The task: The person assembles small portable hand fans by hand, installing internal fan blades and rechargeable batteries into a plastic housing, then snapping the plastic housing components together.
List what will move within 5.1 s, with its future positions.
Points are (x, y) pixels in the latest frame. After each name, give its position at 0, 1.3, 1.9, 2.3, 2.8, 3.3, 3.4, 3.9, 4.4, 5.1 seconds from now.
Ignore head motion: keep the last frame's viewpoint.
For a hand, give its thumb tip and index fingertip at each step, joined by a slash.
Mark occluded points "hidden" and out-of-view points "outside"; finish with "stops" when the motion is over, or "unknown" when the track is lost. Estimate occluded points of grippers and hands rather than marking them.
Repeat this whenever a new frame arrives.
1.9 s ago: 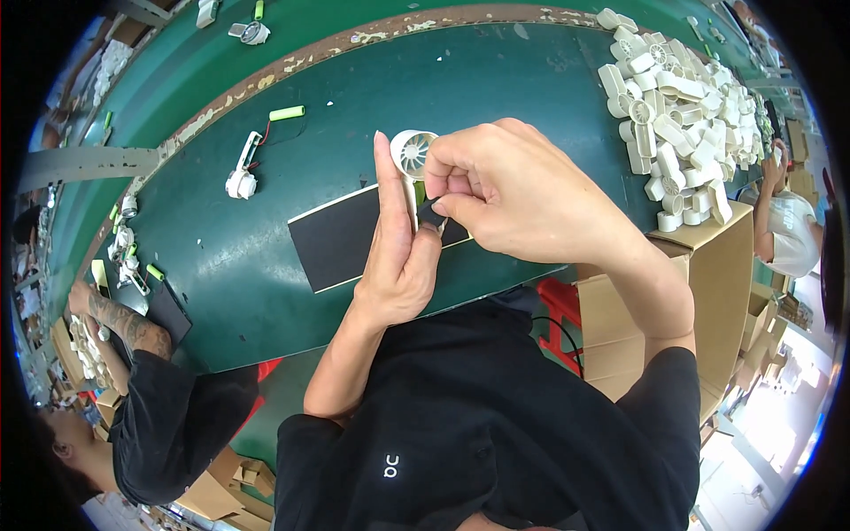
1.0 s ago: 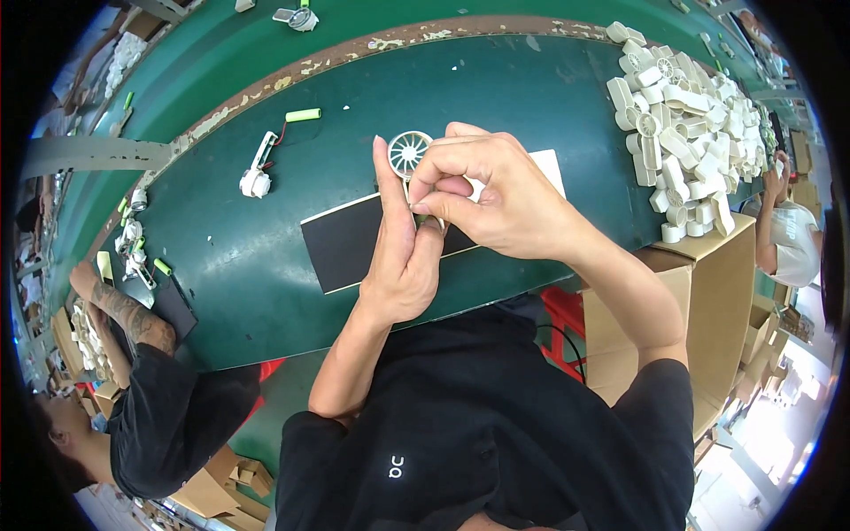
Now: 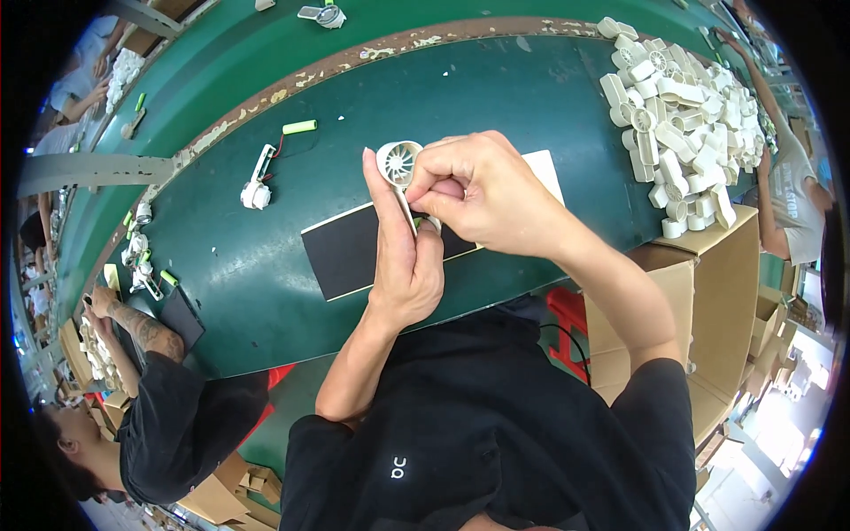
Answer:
white plastic fan housing: (404, 183) (437, 195) (440, 199) (450, 191) (455, 184) (443, 182) (443, 185) (446, 181) (437, 185) (446, 192)
fan motor assembly with green battery: hidden (471, 199) (479, 198) (487, 191) (495, 176) (491, 178) (488, 183) (485, 191) stops
small black foam pad: (418, 212) (432, 207) (437, 209) (446, 199) (450, 200) (438, 196) (437, 195) hidden hidden hidden
left hand: (422, 227)/(365, 154) (436, 210)/(414, 147) (435, 202)/(427, 147) (440, 204)/(441, 145) (451, 210)/(428, 140) (437, 204)/(419, 144) (435, 202)/(417, 142) (436, 199)/(420, 140) (454, 208)/(420, 141) (454, 225)/(427, 148)
right hand: (423, 197)/(423, 200) (446, 263)/(435, 129) (451, 243)/(435, 143) (458, 240)/(451, 130) (487, 225)/(486, 114) (505, 164)/(486, 136) (503, 174)/(490, 133) (485, 203)/(495, 144) (472, 190)/(479, 150) (476, 200)/(471, 153)

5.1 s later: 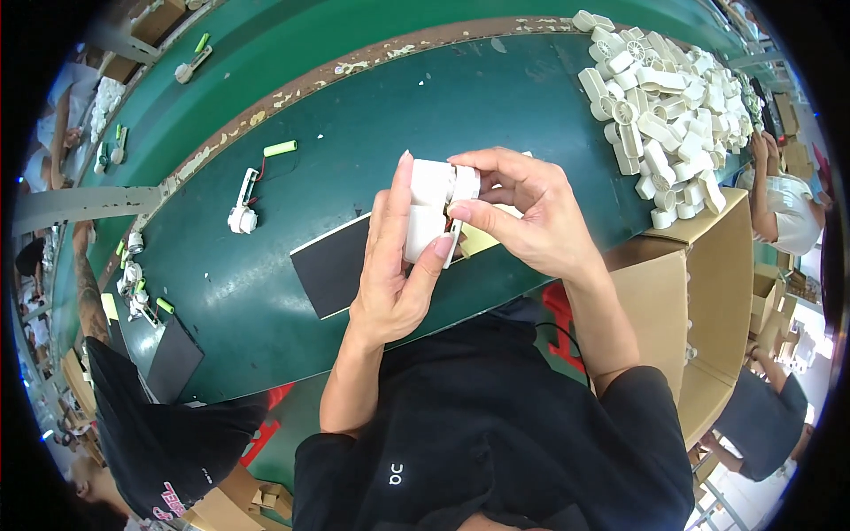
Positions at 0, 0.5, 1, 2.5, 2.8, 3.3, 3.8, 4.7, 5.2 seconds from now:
white plastic fan housing: (428, 206) (469, 240) (476, 227) (407, 203) (290, 250) (207, 200) (254, 36) outside outside
fan motor assembly with green battery: (460, 203) (489, 255) (492, 241) (410, 200) (287, 248) (202, 198) (264, 28) outside outside
white plastic fan housing: hidden hidden hidden hidden hidden hidden hidden (603, 52) (540, 12)
fan motor assembly with green battery: (244, 203) (244, 203) (244, 203) (244, 203) (244, 203) (294, 148) (451, 102) (446, 79) (476, 109)
left hand: (438, 238)/(404, 163) (481, 257)/(463, 174) (490, 263)/(476, 212) (415, 225)/(423, 196) (311, 271)/(326, 219) (225, 216)/(239, 181) (261, 47)/(260, 44) (583, 77)/(597, 72) (540, 40)/(520, 7)
right hand: (457, 212)/(449, 165) (463, 182)/(464, 188) (483, 158)/(492, 179) (499, 141)/(487, 136) (334, 194)/(328, 181) (313, 175)/(294, 164) (455, 148)/(458, 127) (439, 141)/(438, 108) (461, 112)/(467, 87)

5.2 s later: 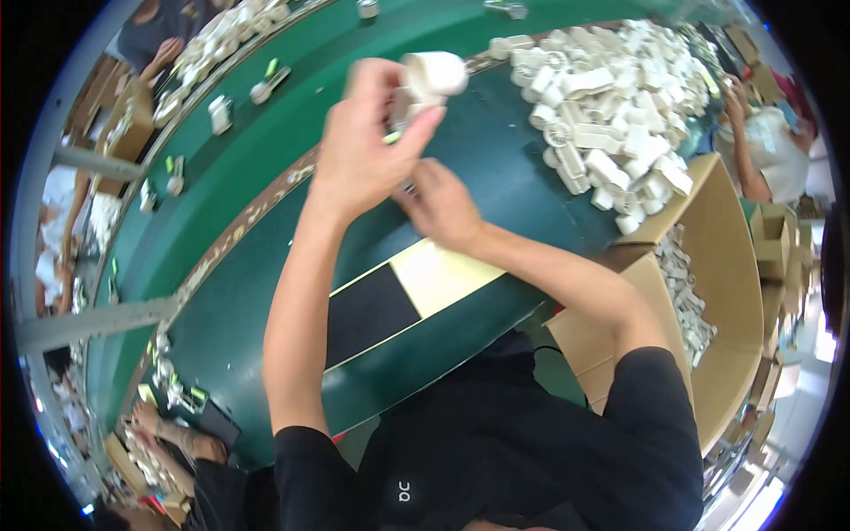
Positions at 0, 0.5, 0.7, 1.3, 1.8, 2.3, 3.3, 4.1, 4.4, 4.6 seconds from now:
white plastic fan housing: (425, 85) (327, 293) (334, 289) (351, 269) (351, 280) (356, 276) (358, 288) (377, 288) (372, 286) (333, 287)
fan motor assembly with green battery: (409, 189) (407, 159) (413, 153) (352, 290) (342, 275) (339, 281) (356, 287) (384, 283) (378, 283) (341, 276)
left hand: (432, 114)/(407, 86) (337, 291)/(329, 269) (323, 288)/(334, 257) (316, 278)/(347, 239) (336, 296)/(358, 242) (366, 293)/(343, 237) (361, 299)/(354, 250) (382, 325)/(346, 262) (376, 311)/(340, 259) (345, 304)/(313, 260)
right hand: (401, 192)/(400, 167) (431, 160)/(426, 144) (443, 138)/(431, 138) (420, 244)/(392, 233) (394, 238)/(375, 224) (390, 250)/(371, 234) (410, 279)/(377, 246) (391, 297)/(385, 287) (380, 291)/(373, 281) (407, 268)/(398, 252)

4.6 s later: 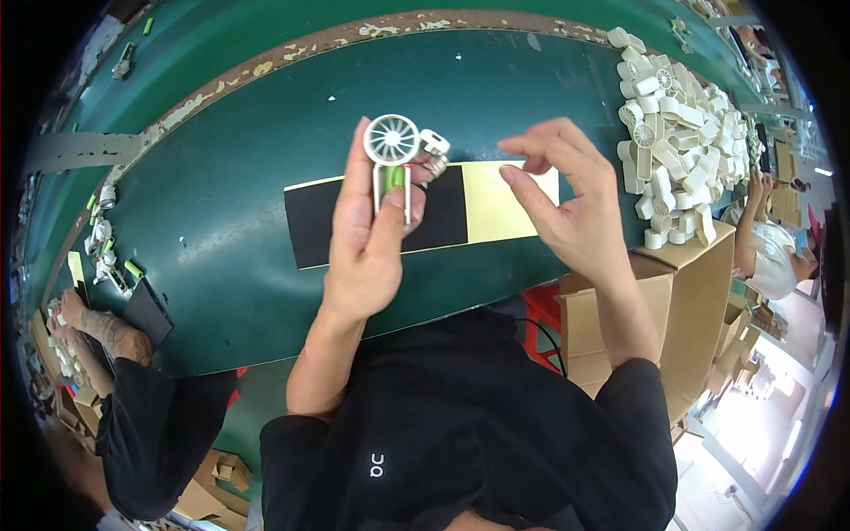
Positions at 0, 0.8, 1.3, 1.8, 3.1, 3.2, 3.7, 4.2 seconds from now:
white plastic fan housing: (392, 163) (398, 177) (404, 176) (420, 182) (402, 167) (404, 168) (410, 173) (422, 182)
fan motor assembly with green battery: (433, 150) (426, 155) (431, 155) hidden (455, 179) (456, 179) (447, 162) (460, 174)
small black foam pad: (453, 174) (453, 174) (458, 186) (435, 207) (416, 202) (419, 202) (428, 205) (428, 202)
left hand: (404, 188)/(374, 121) (406, 192)/(380, 143) (411, 194)/(379, 142) (419, 215)/(391, 140) (414, 203)/(367, 139) (413, 203)/(369, 138) (418, 197)/(380, 138) (426, 216)/(387, 141)
right hand: (502, 179)/(503, 157) (464, 184)/(468, 174) (475, 188)/(484, 184) (452, 193)/(457, 187) (422, 186)/(419, 184) (424, 184)/(424, 184) (423, 185)/(461, 137) (477, 152)/(477, 134)

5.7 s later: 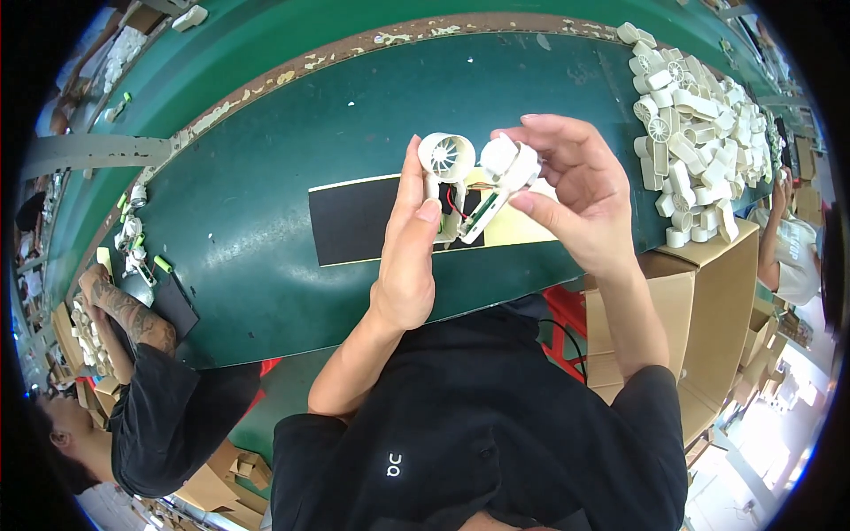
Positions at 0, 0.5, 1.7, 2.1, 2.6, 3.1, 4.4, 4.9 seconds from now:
white plastic fan housing: (448, 183) (437, 183) (460, 170) (476, 183) (493, 220) (465, 193) (436, 179) (451, 178)
fan motor assembly with green battery: (499, 183) (471, 186) (495, 172) (499, 185) (506, 238) (480, 193) (439, 176) (457, 175)
left hand: (431, 196)/(419, 140) (452, 188)/(439, 139) (468, 213)/(414, 130) (468, 217)/(427, 131) (501, 256)/(491, 195) (474, 222)/(474, 191) (439, 203)/(447, 173) (459, 206)/(460, 173)
right hand: (514, 190)/(520, 132) (484, 189)/(482, 143) (482, 179)/(479, 133) (485, 180)/(472, 139) (507, 145)/(496, 176) (509, 127)/(501, 128) (517, 151)/(513, 162) (457, 246)/(481, 102)

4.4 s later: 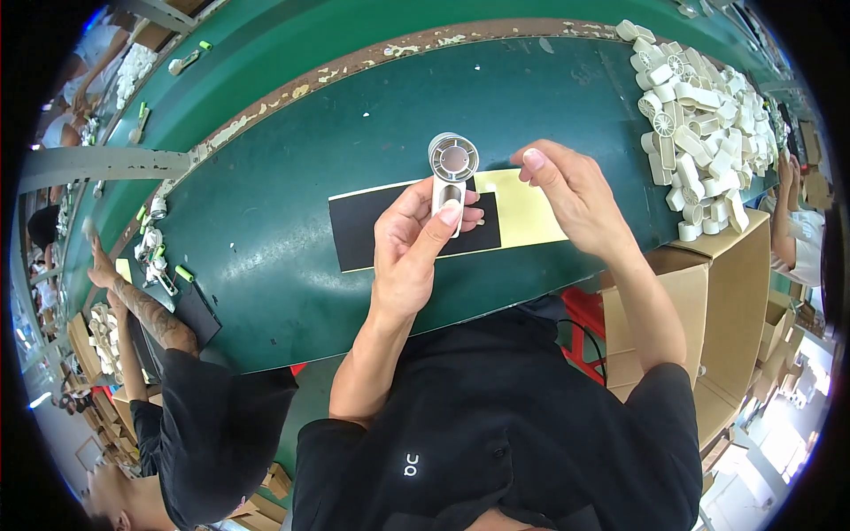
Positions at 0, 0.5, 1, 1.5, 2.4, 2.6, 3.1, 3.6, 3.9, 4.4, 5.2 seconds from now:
white plastic fan housing: (450, 182) (464, 180) (311, 48) outside outside stops
fan motor assembly with green battery: (453, 179) (470, 178) (327, 40) outside outside stops
fan motor assembly with green battery: (183, 62) (183, 62) (183, 62) (183, 62) (225, 34) (243, 68) (292, 196) (328, 180) stops
fan motor assembly with green battery: hidden hidden outside outside outside outside (573, 151) (603, 172) stops
left hand: (454, 206)/(461, 178) (474, 208)/(473, 177) (351, 76)/(345, 71) outside (211, 62)/(218, 43) (224, 102)/(237, 70) (269, 211)/(289, 175) (542, 170)/(562, 153) (615, 196)/(626, 179) (609, 184)/(613, 177) (611, 234)/(618, 232)
right hand: (526, 153)/(523, 164) (474, 248)/(488, 108) (518, 244)/(519, 164) (522, 235)/(519, 169) outside outside (594, 153)/(589, 126) (658, 183)/(635, 167) (662, 194)/(636, 172) (641, 196)/(620, 176) (667, 182)/(645, 163)

